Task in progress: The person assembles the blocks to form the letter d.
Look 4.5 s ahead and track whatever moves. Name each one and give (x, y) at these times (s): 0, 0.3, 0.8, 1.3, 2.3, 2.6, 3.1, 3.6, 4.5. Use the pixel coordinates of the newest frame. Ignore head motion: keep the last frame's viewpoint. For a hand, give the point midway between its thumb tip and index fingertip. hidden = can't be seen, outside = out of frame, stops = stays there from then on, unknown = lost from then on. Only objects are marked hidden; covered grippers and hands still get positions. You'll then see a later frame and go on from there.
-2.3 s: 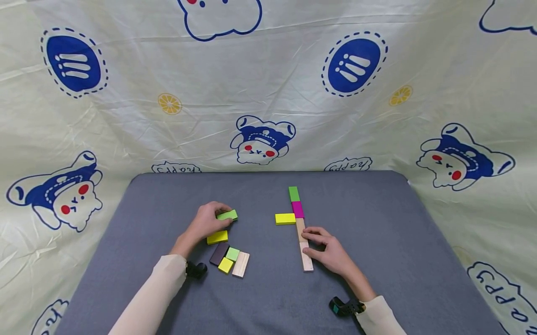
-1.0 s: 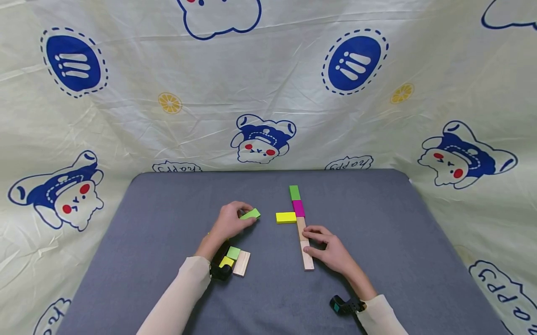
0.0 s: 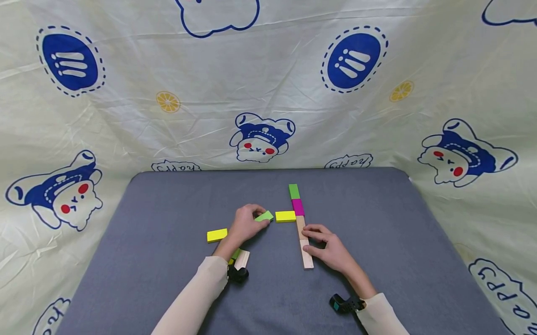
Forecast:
left hand: (277, 216) (278, 217) (278, 217) (279, 218) (263, 213) (243, 217) (228, 226) stops

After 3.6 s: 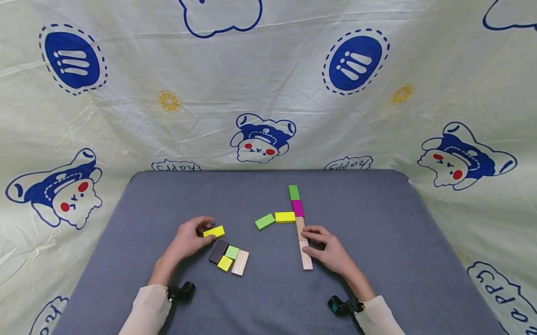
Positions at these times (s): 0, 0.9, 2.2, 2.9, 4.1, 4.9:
yellow rectangular block: (214, 233) (216, 227) (247, 229) (248, 232) stops
left hand: (225, 227) (228, 226) (260, 226) (261, 228) (259, 229) (246, 250)

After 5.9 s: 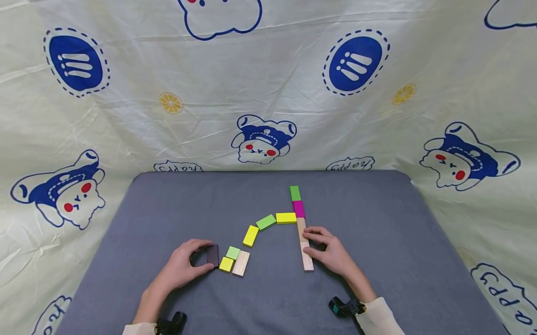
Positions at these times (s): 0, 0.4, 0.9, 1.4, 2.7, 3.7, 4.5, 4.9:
dark purple rectangular block: (213, 256) (211, 255) (212, 253) (236, 254) (251, 263) (249, 261) stops
small light green square block: (232, 253) (232, 253) (232, 253) (232, 253) (212, 249) (201, 247) stops
small yellow square block: (227, 264) (227, 264) (227, 264) (227, 264) (205, 261) (196, 261) stops
left hand: (224, 252) (223, 252) (225, 251) (247, 254) (263, 262) (259, 259) stops

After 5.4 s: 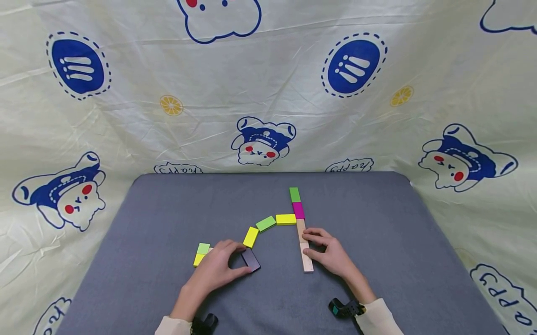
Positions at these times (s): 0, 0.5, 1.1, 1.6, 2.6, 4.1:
plain wooden rectangular block: (212, 252) (212, 252) (211, 261) (210, 261) (220, 259) (258, 266)
left hand: (259, 258) (239, 254) (230, 257) (228, 256) (234, 258) (270, 267)

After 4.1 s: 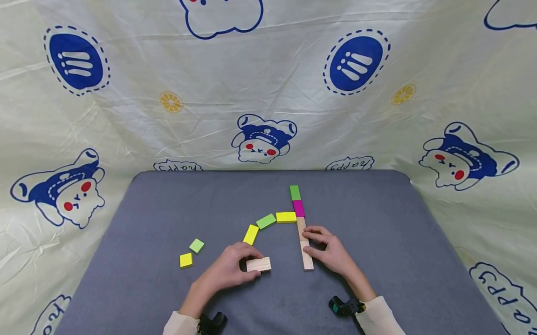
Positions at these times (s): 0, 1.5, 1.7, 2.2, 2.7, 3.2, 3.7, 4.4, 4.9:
plain wooden rectangular block: (258, 264) (271, 272) (271, 273) stops
left hand: (271, 265) (282, 272) (278, 267) (261, 263) (267, 266) (275, 271) (272, 263) (227, 243) (213, 240)

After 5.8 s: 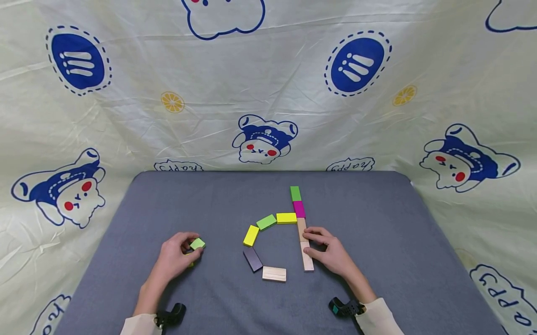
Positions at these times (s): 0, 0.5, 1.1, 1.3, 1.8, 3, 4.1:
small light green square block: (197, 244) (209, 240) (239, 245) (251, 249) (273, 257) (294, 276) (294, 276)
left hand: (211, 242) (222, 238) (252, 245) (263, 248) (285, 257) (305, 276) (304, 264)

